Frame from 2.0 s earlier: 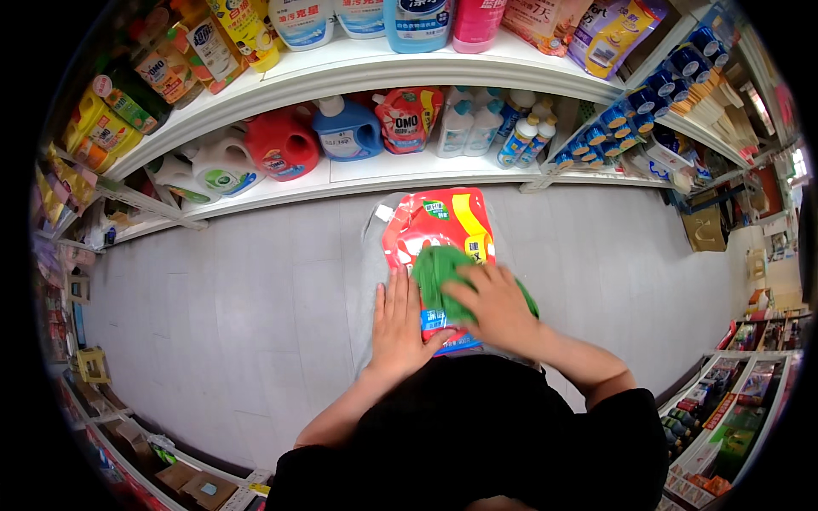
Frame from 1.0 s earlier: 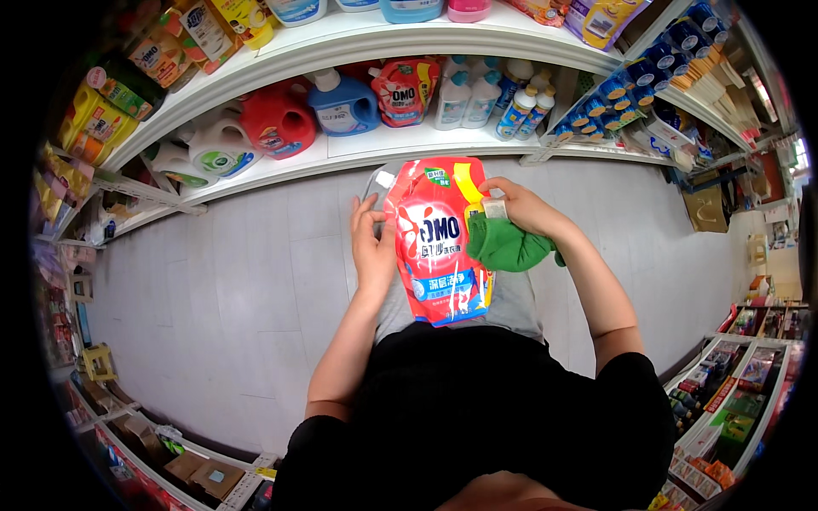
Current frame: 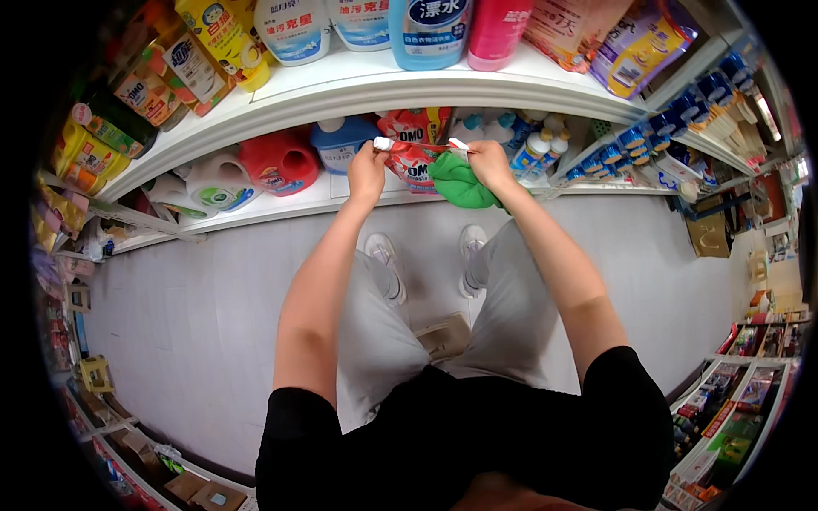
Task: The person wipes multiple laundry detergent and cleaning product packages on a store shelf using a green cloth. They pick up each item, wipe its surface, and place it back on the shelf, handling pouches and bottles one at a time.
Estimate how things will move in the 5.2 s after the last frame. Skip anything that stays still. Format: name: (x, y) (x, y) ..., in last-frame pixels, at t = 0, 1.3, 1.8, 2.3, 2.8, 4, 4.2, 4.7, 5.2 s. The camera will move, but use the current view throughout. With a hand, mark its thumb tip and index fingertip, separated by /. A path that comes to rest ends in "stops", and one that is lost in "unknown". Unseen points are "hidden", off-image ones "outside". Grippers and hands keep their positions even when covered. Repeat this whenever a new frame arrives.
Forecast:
green cloth: (461, 181) (458, 175) (460, 186) (457, 197) (441, 149) (488, 187) (457, 261) (431, 274) (425, 267)
left hand: (385, 152)/(380, 152) (383, 147)/(381, 144) (385, 139)/(385, 132) (412, 152)/(413, 165) (411, 157)/(417, 175) (448, 152)/(437, 153) (468, 236)/(450, 213) (430, 251)/(420, 237) (429, 251)/(415, 233)
right hand: (466, 154)/(461, 152) (450, 144)/(450, 143) (448, 156)/(447, 158) (433, 170)/(441, 175) (421, 109)/(422, 91) (503, 153)/(494, 148) (451, 225)/(444, 213) (401, 191)/(402, 192) (406, 165)/(405, 166)

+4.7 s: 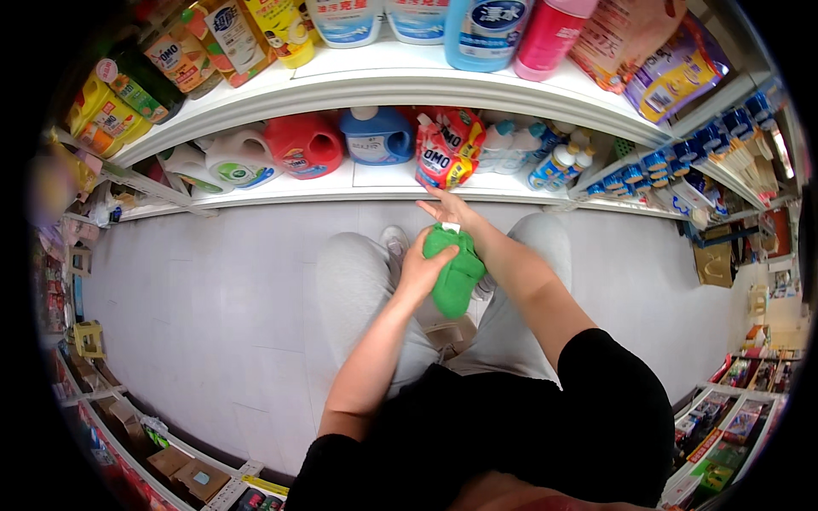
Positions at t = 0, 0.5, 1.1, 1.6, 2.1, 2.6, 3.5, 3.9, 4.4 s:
green cloth: (454, 271) (449, 263) (455, 266) (501, 264) (456, 340) (429, 332) (511, 299) (476, 297) (450, 272)
blue-label bottle with yellow cap: (551, 166) (551, 166) (551, 166) (551, 166) (551, 166) (549, 165) (541, 294) (480, 268) (481, 316)
left hand: (456, 248)/(447, 234) (455, 248)/(442, 229) (459, 241)/(447, 223) (480, 235)/(480, 218) (431, 321)/(444, 297) (419, 309)/(434, 297) (526, 338)/(528, 270) (500, 304)/(478, 255) (452, 319)/(447, 243)
right hand: (426, 186)/(426, 187) (433, 161)/(432, 161) (435, 192)/(430, 197) (509, 266)/(521, 230) (539, 234)/(537, 212) (551, 156)/(569, 146) (548, 281)/(557, 271) (505, 325)/(541, 282) (532, 373)/(488, 341)

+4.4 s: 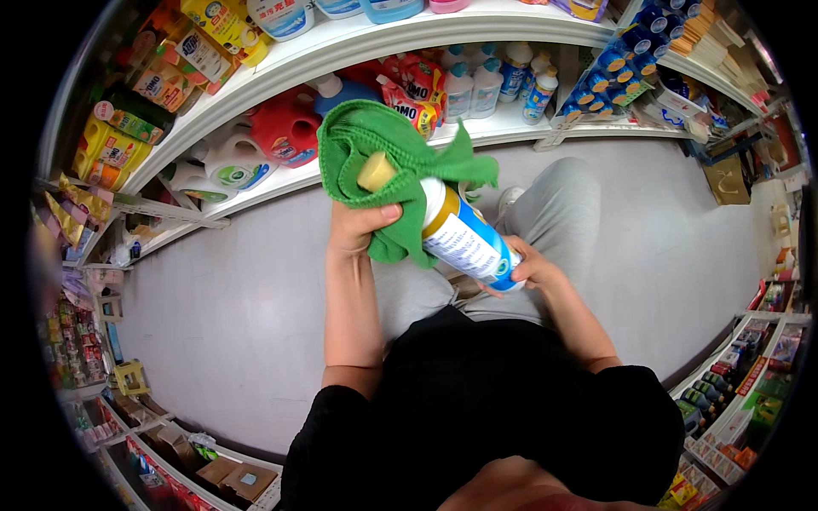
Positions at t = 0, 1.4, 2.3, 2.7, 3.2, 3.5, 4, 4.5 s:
green cloth: (387, 172) (454, 218) (451, 215) (452, 238) (459, 229) (478, 246) (464, 240) (466, 229)
blue-label bottle with yellow cap: (450, 227) (455, 177) (444, 167) (467, 199) (501, 177) (506, 168) (483, 186) (521, 105)
left hand: (394, 211)/(385, 154) (478, 222)/(458, 186) (480, 226)/(465, 190) (468, 253)/(472, 205) (478, 233)/(476, 207) (443, 197)/(480, 205) (435, 201)/(464, 203) (446, 204)/(468, 210)
right hand: (518, 280)/(470, 258) (475, 257)/(487, 199) (465, 243)/(488, 205) (513, 151)/(511, 122) (498, 143)/(507, 123) (502, 147)/(533, 118) (474, 214)/(490, 144) (515, 98)/(535, 83)

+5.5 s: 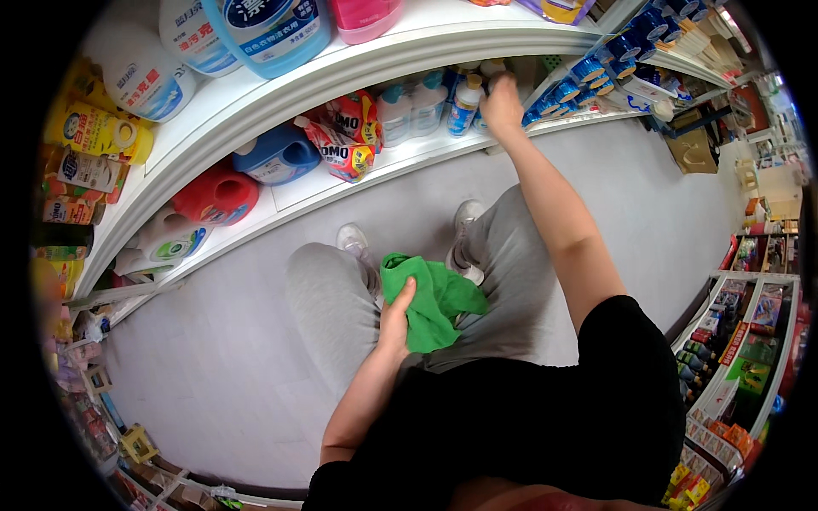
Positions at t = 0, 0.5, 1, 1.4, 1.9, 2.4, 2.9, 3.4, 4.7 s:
green cloth: (431, 300) (428, 299) (409, 271) (437, 340) (396, 359) (357, 392) (342, 333) (389, 339) (345, 330)
blue-label bottle with yellow cap: (491, 109) (494, 110) (491, 255) (434, 414) (395, 383) (418, 428) (421, 381) (402, 363) (425, 369)
left hand: (408, 278)/(425, 275) (405, 279)/(424, 274) (394, 304)/(418, 258) (466, 341)/(411, 270) (413, 360)/(366, 318) (372, 409)/(316, 342) (337, 317)/(324, 285) (398, 343)/(391, 294) (309, 311)/(322, 289)
right hand: (481, 95)/(496, 78) (501, 92)/(507, 87) (521, 190)/(530, 172) (428, 351)/(419, 326) (447, 359)/(473, 296) (487, 358)/(459, 333) (461, 353)/(477, 306) (477, 350)/(444, 324) (478, 344)/(472, 291)

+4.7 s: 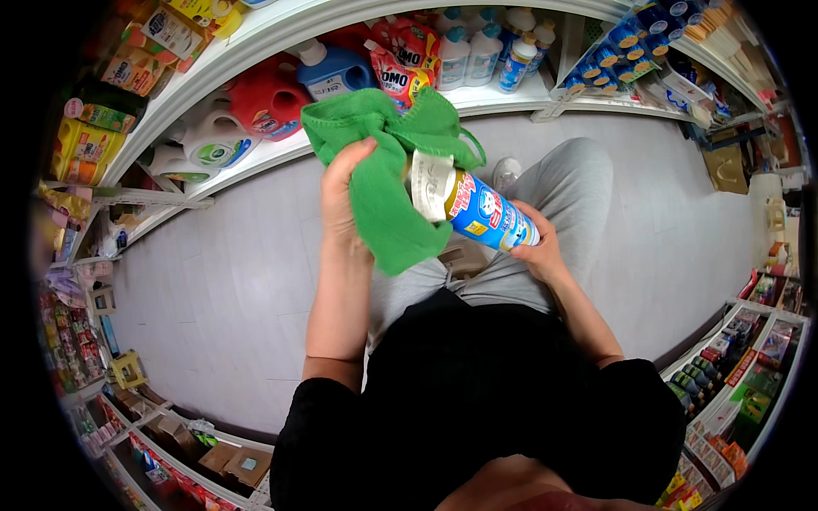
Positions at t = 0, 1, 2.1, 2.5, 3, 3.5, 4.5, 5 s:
green cloth: (390, 172) (466, 236) (470, 225) (472, 222) (476, 220) (478, 219) (443, 197) (464, 208)
blue-label bottle with yellow cap: (467, 202) (463, 178) (552, 106) (548, 65) stops
twin pack of white bottles with blue caps: (467, 59) (467, 59) (467, 59) (467, 59) (467, 59) (467, 59) (465, 78) (502, 161)
left hand: (362, 142)/(379, 130) (479, 253)/(477, 192) (470, 207)/(479, 203) (462, 198)/(478, 204) (472, 206)/(482, 204) (473, 205)/(484, 202) (424, 175)/(445, 173) (471, 206)/(462, 163)
right hand: (509, 251)/(508, 203) (512, 234)/(467, 229) (567, 92)/(576, 77) (544, 66)/(563, 52) (538, 65)/(559, 57) (546, 65)/(562, 53) (490, 81)/(490, 65) (517, 124)/(524, 79)

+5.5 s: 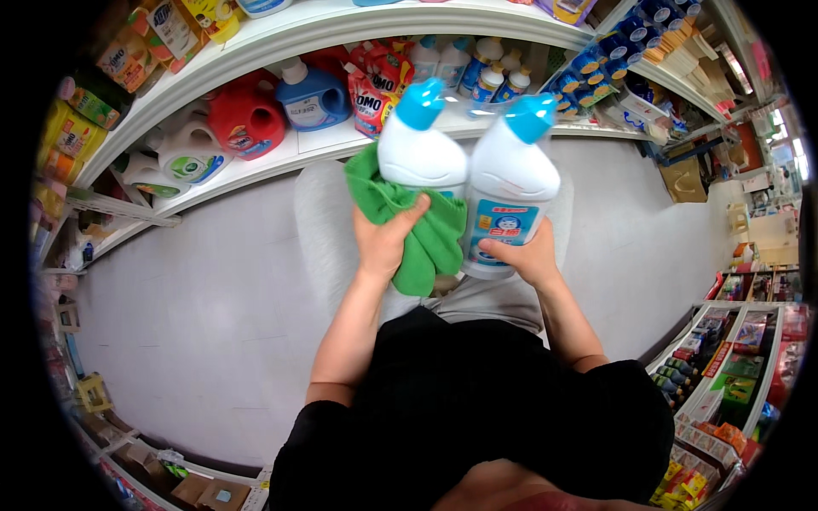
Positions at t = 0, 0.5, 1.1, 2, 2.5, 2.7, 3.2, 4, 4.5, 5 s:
green cloth: (412, 224) (436, 169) (498, 168) (384, 162) (392, 178) (359, 227) (436, 188) (447, 214) (439, 249) (428, 229)
twin pack of white bottles with blue caps: (468, 185) (472, 208) (489, 238) (461, 217) (441, 235) (467, 208) (463, 202) (457, 193) (476, 190) (482, 176)
left hand: (417, 195)/(395, 169) (449, 138)/(419, 82) (522, 165)/(516, 132) (389, 108)/(432, 90) (367, 142)/(394, 130) (368, 177)/(378, 165) (434, 157)/(396, 106) (499, 245)/(499, 194) (451, 217)/(406, 165) (444, 179)/(409, 133)
right hand: (480, 248)/(489, 207) (476, 264)/(484, 223) (471, 255)/(483, 216) (480, 267)/(475, 233) (475, 285)/(470, 241) (490, 259)/(488, 227) (469, 260)/(478, 223) (479, 246)/(490, 211) (487, 242)/(495, 217) (498, 233)/(498, 205)

